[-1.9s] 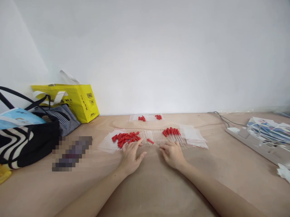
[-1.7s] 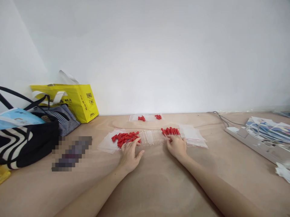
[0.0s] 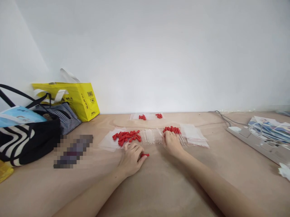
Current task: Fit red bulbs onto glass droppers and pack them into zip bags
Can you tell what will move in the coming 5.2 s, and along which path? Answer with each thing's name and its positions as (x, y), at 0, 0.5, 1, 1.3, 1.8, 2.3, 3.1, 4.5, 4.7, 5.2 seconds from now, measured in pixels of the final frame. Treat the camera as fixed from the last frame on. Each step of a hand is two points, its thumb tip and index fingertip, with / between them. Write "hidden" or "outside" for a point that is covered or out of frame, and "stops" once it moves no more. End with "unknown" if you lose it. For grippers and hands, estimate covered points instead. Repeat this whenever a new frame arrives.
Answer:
red rubber bulb: (145, 155) (146, 151) (147, 151) (147, 150) (147, 154) (149, 157) (150, 147) (160, 131) stops
clear glass dropper tube: (161, 136) (157, 150) (156, 151) (156, 151) (155, 154) (156, 156) (159, 150) hidden (164, 138) (164, 138)
clear glass dropper tube: hidden hidden hidden hidden hidden hidden hidden (159, 134) (161, 144) (158, 154)
left hand: (145, 155)/(144, 155) (145, 152)/(147, 153) (146, 152)/(149, 151) (146, 151)/(149, 150) (148, 154)/(149, 156) (150, 157)/(150, 160) (146, 151)/(146, 141) (137, 140)/(142, 140) (138, 140)/(140, 142) (140, 141)/(135, 142)
right hand: (164, 137)/(165, 138) (165, 152)/(158, 152) (161, 153)/(156, 155) (161, 152)/(156, 153) (160, 154)/(155, 156) (160, 156)/(156, 159) (162, 152)/(161, 153) (162, 136)/(162, 139) (165, 148)/(165, 151) (163, 154)/(163, 156)

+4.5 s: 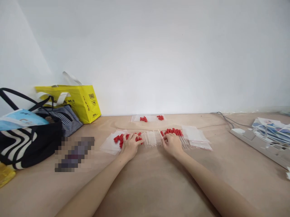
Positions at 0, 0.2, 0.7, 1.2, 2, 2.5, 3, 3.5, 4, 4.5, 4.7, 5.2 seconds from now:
red rubber bulb: hidden hidden (137, 145) (141, 159) (148, 154) (148, 159) (146, 156) (148, 158) (147, 159) (146, 156) (147, 157) (159, 132)
clear glass dropper tube: (160, 136) (163, 147) (160, 157) (159, 155) (157, 155) (156, 159) (156, 156) (157, 157) (157, 158) (156, 156) (157, 158) (165, 138)
left hand: (138, 142)/(144, 142) (140, 142)/(142, 144) (142, 143)/(137, 145) (142, 157)/(141, 156) (148, 155)/(150, 155) (151, 159)/(154, 160) (151, 158)/(151, 151) (151, 158)/(154, 157) (152, 160)/(153, 158) (150, 158)/(152, 155) (150, 158)/(152, 158) (141, 149)/(140, 140)
right hand: (163, 139)/(164, 141) (167, 151)/(167, 154) (165, 157)/(165, 158) (163, 157)/(164, 157) (161, 156)/(157, 157) (164, 158)/(157, 159) (160, 156)/(156, 158) (160, 157)/(158, 160) (159, 157)/(157, 161) (160, 158)/(157, 158) (162, 158)/(158, 160) (168, 143)/(166, 146)

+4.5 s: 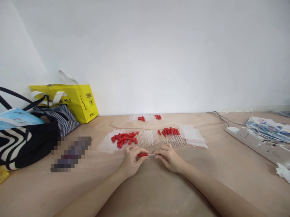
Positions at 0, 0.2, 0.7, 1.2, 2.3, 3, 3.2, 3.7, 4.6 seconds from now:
red rubber bulb: (143, 155) (144, 156) (156, 131) (160, 133) stops
clear glass dropper tube: (153, 155) (154, 156) (162, 137) (163, 138) hidden (164, 139) stops
red rubber bulb: hidden hidden hidden hidden (136, 141) (141, 154) (142, 153) (142, 151) (144, 156)
left hand: (147, 157)/(149, 154) (147, 157)/(149, 156) (138, 148)/(138, 140) (132, 146)/(132, 142) (134, 143)/(132, 144) (139, 155)/(142, 152) (141, 154)/(144, 153) (142, 152)/(145, 150) (145, 155)/(145, 159)
right hand: (157, 156)/(154, 157) (159, 157)/(155, 158) (165, 142)/(163, 145) (165, 136)/(167, 142) (162, 137)/(162, 140) (165, 153)/(167, 156) (161, 154)/(163, 152) (158, 149)/(157, 152) (157, 155)/(152, 157)

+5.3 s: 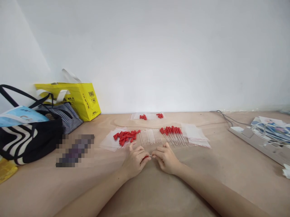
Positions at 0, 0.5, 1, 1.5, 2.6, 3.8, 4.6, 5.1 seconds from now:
red rubber bulb: (146, 157) (145, 155) (145, 152) (162, 130) hidden hidden hidden hidden
clear glass dropper tube: (153, 156) (153, 155) (153, 153) (167, 136) hidden hidden hidden hidden
red rubber bulb: hidden hidden hidden hidden (138, 145) (145, 150) (146, 154) (146, 153)
left hand: (150, 157)/(149, 159) (149, 155)/(149, 156) (148, 153)/(149, 153) (136, 142)/(137, 143) (138, 146)/(136, 146) (146, 151)/(147, 151) (149, 155)/(149, 156) (150, 157)/(149, 153)
right hand: (155, 155)/(152, 158) (156, 154)/(154, 158) (155, 155)/(152, 155) (170, 134)/(169, 134) (161, 135)/(162, 138) (161, 153)/(155, 152) (162, 155)/(155, 157) (160, 154)/(155, 155)

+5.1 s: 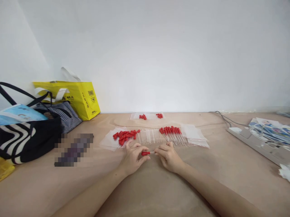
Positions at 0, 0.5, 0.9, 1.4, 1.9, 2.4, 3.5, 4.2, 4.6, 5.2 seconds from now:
red rubber bulb: (145, 153) (146, 153) (151, 143) (165, 128) hidden hidden hidden hidden hidden hidden
clear glass dropper tube: (154, 153) (155, 153) (159, 146) (168, 134) hidden hidden hidden hidden hidden hidden
red rubber bulb: hidden hidden hidden hidden hidden hidden (138, 148) (145, 150) (146, 149) (146, 154)
clear glass dropper tube: hidden hidden hidden hidden hidden hidden (155, 156) (156, 150) (155, 150) (154, 154)
left hand: (150, 157)/(148, 152) (148, 154)/(149, 154) (146, 151)/(147, 145) (140, 146)/(140, 142) (138, 145)/(136, 143) (132, 141)/(129, 139) (135, 149)/(135, 150) (145, 150)/(146, 151) (146, 151)/(148, 151) (147, 153)/(149, 156)
right hand: (160, 154)/(154, 155) (160, 153)/(155, 154) (160, 151)/(158, 152) (168, 133)/(168, 133) (166, 134)/(166, 136) (154, 138)/(156, 139) (164, 159)/(166, 160) (162, 150)/(162, 153) (161, 151)/(161, 153) (158, 155)/(154, 157)

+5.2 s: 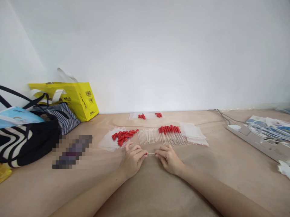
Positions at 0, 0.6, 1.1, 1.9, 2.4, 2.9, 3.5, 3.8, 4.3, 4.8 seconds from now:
red rubber bulb: (145, 154) (146, 156) (144, 154) (163, 127) (163, 127) hidden hidden hidden hidden hidden
clear glass dropper tube: (153, 154) (153, 156) (153, 154) (166, 134) hidden hidden hidden hidden hidden hidden
red rubber bulb: hidden hidden hidden hidden hidden hidden hidden (134, 128) (142, 154) (142, 152)
clear glass dropper tube: hidden hidden hidden hidden hidden hidden hidden (156, 145) (156, 153) (154, 151)
left hand: (146, 153)/(148, 156) (148, 156)/(148, 159) (147, 155)/(148, 156) (144, 152)/(146, 144) (141, 149)/(142, 146) (132, 138)/(129, 136) (137, 129)/(137, 130) (136, 130)/(135, 130) (140, 157)/(143, 157) (142, 152)/(144, 153)
right hand: (157, 154)/(153, 157) (156, 155)/(152, 159) (155, 154)/(153, 158) (168, 135)/(166, 136) (164, 132)/(164, 133) (161, 135)/(162, 137) (161, 136)/(161, 137) (161, 148)/(162, 149) (164, 156)/(165, 154) (160, 151)/(162, 153)

